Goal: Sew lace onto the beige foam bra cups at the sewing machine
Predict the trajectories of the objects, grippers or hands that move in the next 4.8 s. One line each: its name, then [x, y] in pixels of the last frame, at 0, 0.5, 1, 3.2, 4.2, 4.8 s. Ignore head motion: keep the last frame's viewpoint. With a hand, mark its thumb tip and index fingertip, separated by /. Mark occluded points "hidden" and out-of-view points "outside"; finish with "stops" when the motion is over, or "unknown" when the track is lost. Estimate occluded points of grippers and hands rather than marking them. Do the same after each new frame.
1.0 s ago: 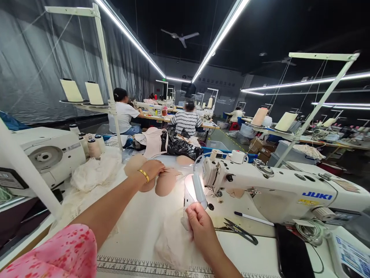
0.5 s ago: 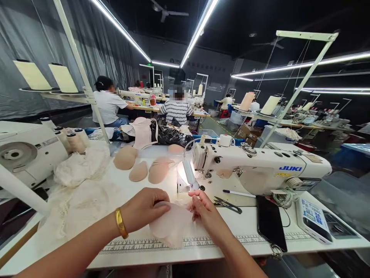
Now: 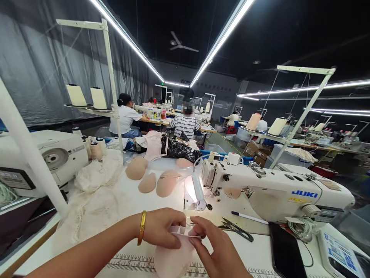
sheer cream lace piece: [175, 255] [180, 205] [192, 208] [193, 207] [178, 237] [181, 237]
beige foam bra cup: [176, 249] [182, 216] [192, 211] [192, 200] [180, 242] [186, 238]
left hand: [177, 248]/[182, 234] [176, 228]/[174, 228] [185, 211]/[185, 220] [187, 201]/[192, 204] [177, 239]/[186, 222] [171, 206]/[180, 219]
right hand: [195, 237]/[190, 221] [189, 217]/[190, 225] [205, 214]/[198, 218] [206, 211]/[201, 213] unknown

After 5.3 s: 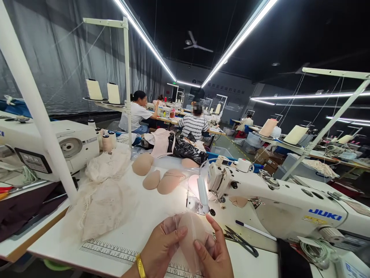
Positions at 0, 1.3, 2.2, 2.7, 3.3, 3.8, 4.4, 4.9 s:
sheer cream lace piece: [190, 239] [192, 237] [201, 243] [197, 239] [201, 237] [200, 235] [198, 225] [198, 216]
beige foam bra cup: [193, 240] [198, 238] [199, 230] [199, 227] [202, 222] [201, 220] [199, 213] [196, 204]
left hand: [188, 223]/[190, 218] [190, 215]/[191, 217] [193, 275]/[192, 272] [179, 228]/[187, 233] [180, 225]/[187, 227] [181, 223]/[188, 226] [179, 216]/[185, 216] [187, 210]/[195, 213]
right hand: [199, 237]/[208, 214] [206, 232]/[208, 212] unknown

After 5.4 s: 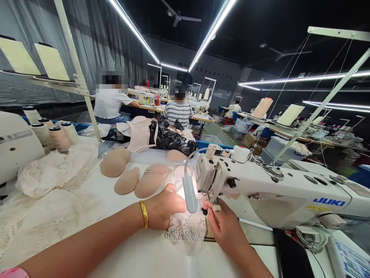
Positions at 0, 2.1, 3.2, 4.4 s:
sheer cream lace piece: [186, 222] [186, 215] [188, 217] [184, 218]
beige foam bra cup: [183, 207] [181, 199] [181, 197] [180, 196]
left hand: [168, 218]/[180, 220] [176, 212]/[182, 216] [176, 215]/[179, 219] [184, 213]/[181, 217]
right hand: [212, 210]/[204, 208] [202, 213]/[192, 206] [208, 207]/[202, 206] [201, 217]/[195, 218]

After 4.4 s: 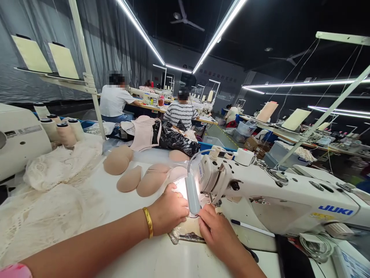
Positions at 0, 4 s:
sheer cream lace piece: [185, 219] [79, 197]
black thread snips: [253, 256] [234, 235]
left hand: [185, 214]/[182, 218] [138, 267]/[152, 227]
right hand: [202, 218]/[195, 220] [235, 232]/[230, 239]

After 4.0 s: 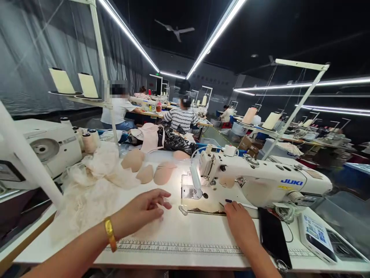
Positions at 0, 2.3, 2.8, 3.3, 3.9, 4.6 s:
sheer cream lace piece: hidden hidden hidden [187, 226] [179, 232] [177, 229]
beige foam bra cup: hidden hidden hidden [161, 196] [152, 212] [164, 211]

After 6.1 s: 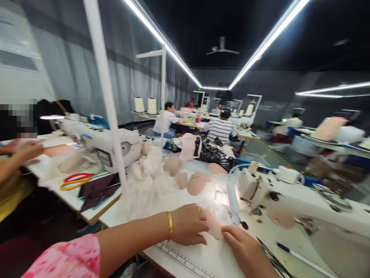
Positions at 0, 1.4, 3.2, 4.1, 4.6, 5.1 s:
sheer cream lace piece: [213, 222] [226, 220] [223, 208] [212, 239] [213, 239] [220, 239]
beige foam bra cup: [212, 224] [228, 215] [222, 203] [215, 244] [217, 241] [224, 240]
left hand: [206, 239]/[202, 230] [226, 217]/[225, 220] [217, 205]/[225, 207] [215, 231]/[220, 221] [214, 218]/[217, 214] [223, 216]/[223, 221]

